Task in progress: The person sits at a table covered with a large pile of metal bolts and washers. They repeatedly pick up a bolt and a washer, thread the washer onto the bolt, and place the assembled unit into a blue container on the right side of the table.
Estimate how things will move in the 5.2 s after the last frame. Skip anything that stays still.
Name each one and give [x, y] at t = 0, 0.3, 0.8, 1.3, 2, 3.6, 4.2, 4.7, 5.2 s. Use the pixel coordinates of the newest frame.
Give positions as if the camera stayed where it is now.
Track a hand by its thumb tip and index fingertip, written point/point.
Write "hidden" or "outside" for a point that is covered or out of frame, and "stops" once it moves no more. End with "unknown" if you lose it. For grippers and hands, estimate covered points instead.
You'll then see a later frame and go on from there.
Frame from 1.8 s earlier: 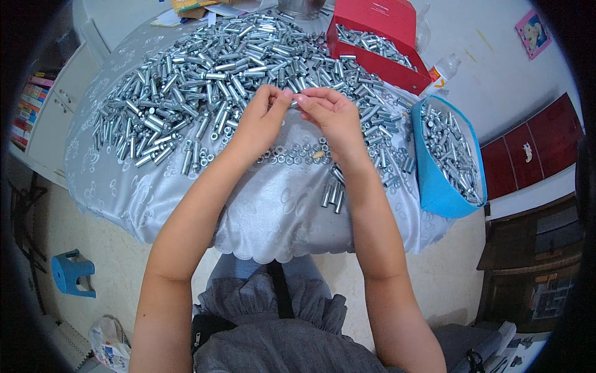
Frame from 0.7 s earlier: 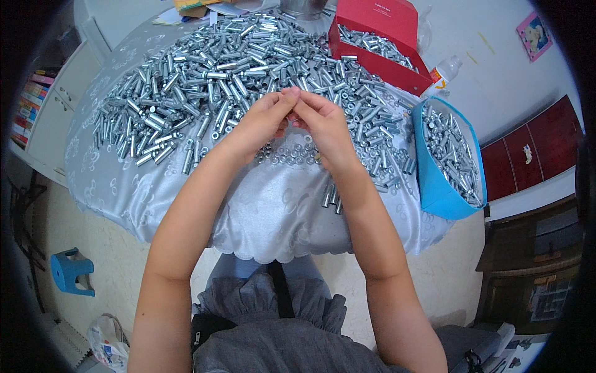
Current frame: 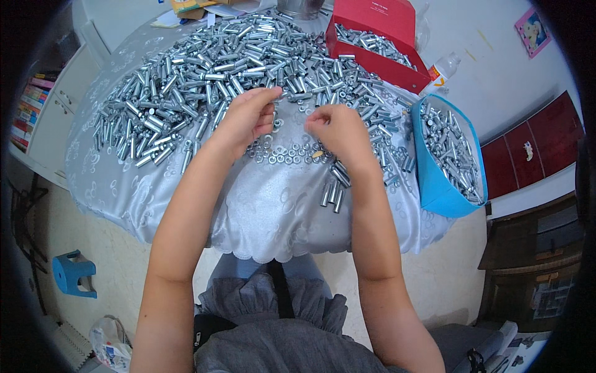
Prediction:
steel expansion bolt with sleeve: [272, 100] [277, 105] [281, 106] [282, 109] [277, 107] [257, 92] stops
flat steel washer: hidden [305, 139] [300, 104] [293, 105] [286, 103] hidden hidden hidden hidden
left hand: [282, 90]/[271, 101] [290, 100]/[284, 107] [292, 100]/[289, 106] [288, 98]/[286, 108] [285, 88]/[277, 108] [259, 79]/[262, 95] stops
right hand: [310, 129]/[313, 119] [310, 141]/[312, 131] [304, 106]/[303, 101] [300, 102]/[298, 100] [292, 102]/[291, 96] [325, 111]/[324, 100] [352, 107]/[352, 99] [342, 107]/[341, 102] [339, 115]/[338, 110]

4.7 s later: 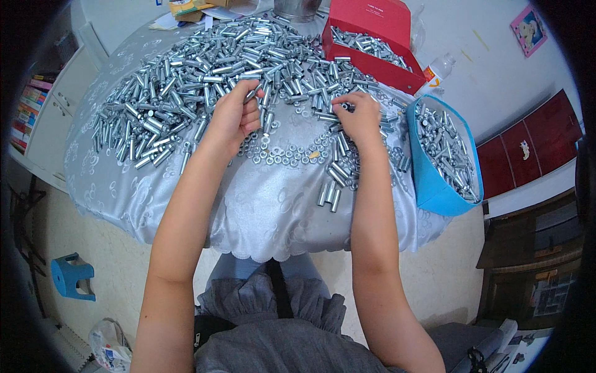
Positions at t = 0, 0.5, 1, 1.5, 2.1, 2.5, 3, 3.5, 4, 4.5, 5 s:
steel expansion bolt with sleeve: [252, 93] [252, 93] [251, 93] [252, 93] [251, 94] [252, 93] [254, 95] [256, 96] [275, 106] [283, 112] [279, 111]
thin threaded steel bolt: hidden hidden [327, 119] [327, 119] [327, 119] [321, 122] [313, 133] [313, 133] [313, 133] hidden hidden
small spring washer: hidden hidden hidden hidden hidden hidden hidden [341, 121] [315, 99] [293, 109] [288, 107]
right hand: [338, 108]/[337, 103] [334, 116]/[333, 111] [344, 119]/[348, 118] [336, 115]/[332, 106] [363, 121]/[352, 112] [335, 126]/[341, 111] [338, 126]/[343, 115] [348, 128]/[347, 124] [319, 98]/[316, 97] [298, 109]/[294, 106] [290, 109]/[288, 103]

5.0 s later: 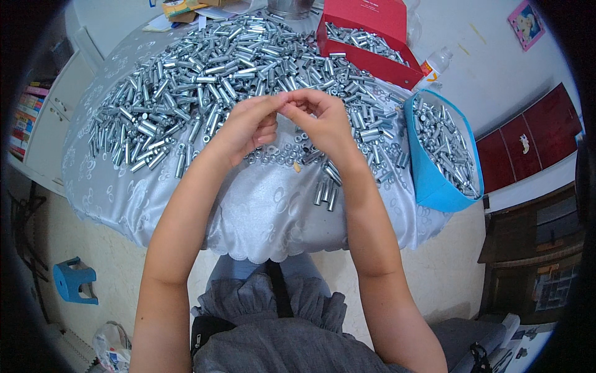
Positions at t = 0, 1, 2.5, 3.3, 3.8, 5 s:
steel expansion bolt with sleeve: [273, 109] [255, 98] [271, 116] [275, 111] [275, 113] [270, 116]
steel hex nut: hidden [286, 146] [282, 113] [285, 105] [284, 109] [280, 114]
left hand: [281, 92]/[273, 111] [259, 87]/[262, 100] [278, 102]/[277, 116] [279, 89]/[278, 118] [281, 93]/[275, 121] [274, 92]/[265, 129]
right hand: [284, 107]/[282, 101] [295, 149]/[288, 141] [286, 111]/[286, 107] [287, 105]/[284, 99] [287, 113]/[284, 103] [285, 126]/[285, 109]

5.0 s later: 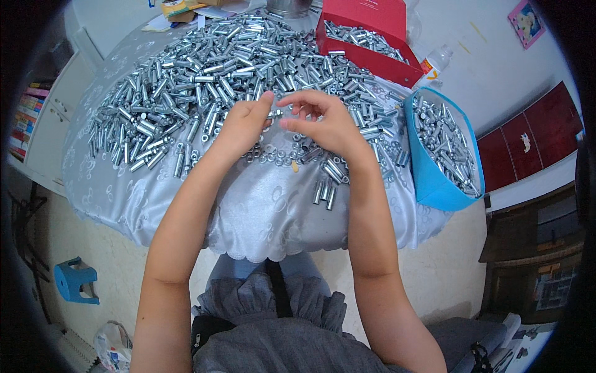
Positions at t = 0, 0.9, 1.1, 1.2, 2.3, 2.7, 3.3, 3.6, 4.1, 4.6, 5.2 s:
steel expansion bolt with sleeve: [268, 115] [269, 115] [268, 115] [268, 116] [292, 178] hidden hidden hidden hidden hidden hidden
thin threaded steel bolt: hidden hidden hidden hidden [308, 127] [308, 127] [310, 128] [299, 128] [291, 110] [287, 104] [280, 99]
left hand: [272, 91]/[263, 128] [274, 92]/[269, 127] [272, 92]/[271, 127] [273, 91]/[271, 127] [311, 161]/[292, 167] [247, 74]/[229, 62] [290, 139]/[302, 131] [290, 135]/[299, 129] [282, 111]/[287, 103] [269, 98]/[270, 89] [264, 96]/[263, 87]
right hand: [284, 125]/[283, 107] [277, 119]/[280, 112] [277, 114]/[280, 112] [278, 112]/[280, 113] [331, 73]/[322, 89] [335, 72]/[326, 87] [324, 95]/[322, 96] [321, 106]/[312, 96] [321, 110]/[318, 104] [300, 110]/[301, 100] [299, 105]/[301, 96]

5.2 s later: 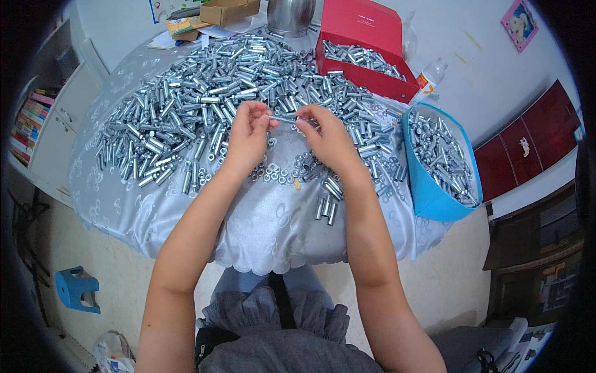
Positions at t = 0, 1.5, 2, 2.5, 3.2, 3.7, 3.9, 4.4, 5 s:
thin threaded steel bolt: [282, 120] [275, 121] [274, 118] [278, 124] [259, 123] [271, 123] [274, 124] [274, 130] [274, 131]
steel tube sleeve: [306, 122] [298, 124] [293, 118] [279, 123] hidden hidden hidden hidden hidden
flat steel washer: hidden hidden hidden hidden [308, 132] [300, 114] [289, 120] [281, 128] [279, 128]
left hand: [266, 116]/[266, 107] [280, 120]/[271, 114] [276, 117]/[268, 113] [283, 112]/[279, 139] [257, 107]/[251, 133] [266, 113]/[266, 138] [268, 114]/[267, 140] [273, 118]/[271, 144] [274, 115]/[266, 141]
right hand: [300, 125]/[302, 117] [286, 128]/[290, 117] [294, 123]/[297, 112] [288, 125]/[291, 117] [311, 137]/[315, 129] [301, 117]/[304, 116] [293, 120]/[294, 118] [286, 125]/[289, 123] [286, 126]/[285, 124]

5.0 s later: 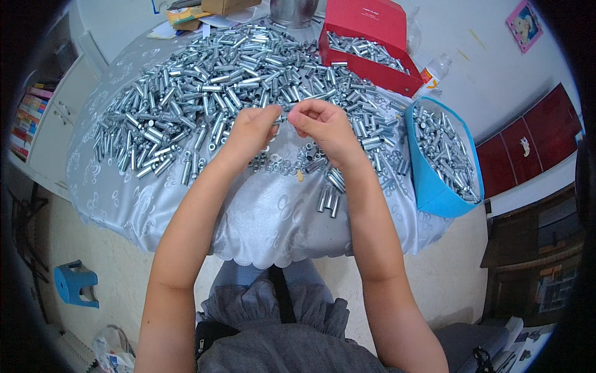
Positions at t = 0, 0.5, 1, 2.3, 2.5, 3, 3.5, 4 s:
steel tube sleeve: hidden hidden hidden [261, 120] [261, 120] [276, 120] [277, 125] [271, 122]
small spring washer: hidden hidden hidden [326, 123] [324, 119] [292, 111] [290, 119] [282, 118]
left hand: [278, 105]/[269, 131] [283, 98]/[273, 132] [282, 103]/[280, 124] [288, 109]/[283, 126] [288, 109]/[283, 127] [286, 106]/[285, 125] [285, 109]/[285, 129] [279, 103]/[279, 122]
right hand: [291, 116]/[289, 114] [287, 114]/[283, 113] [346, 95]/[344, 92] [329, 124]/[336, 124] [322, 123]/[327, 121] [297, 108]/[297, 106] [294, 111]/[294, 110] [289, 117]/[287, 111]

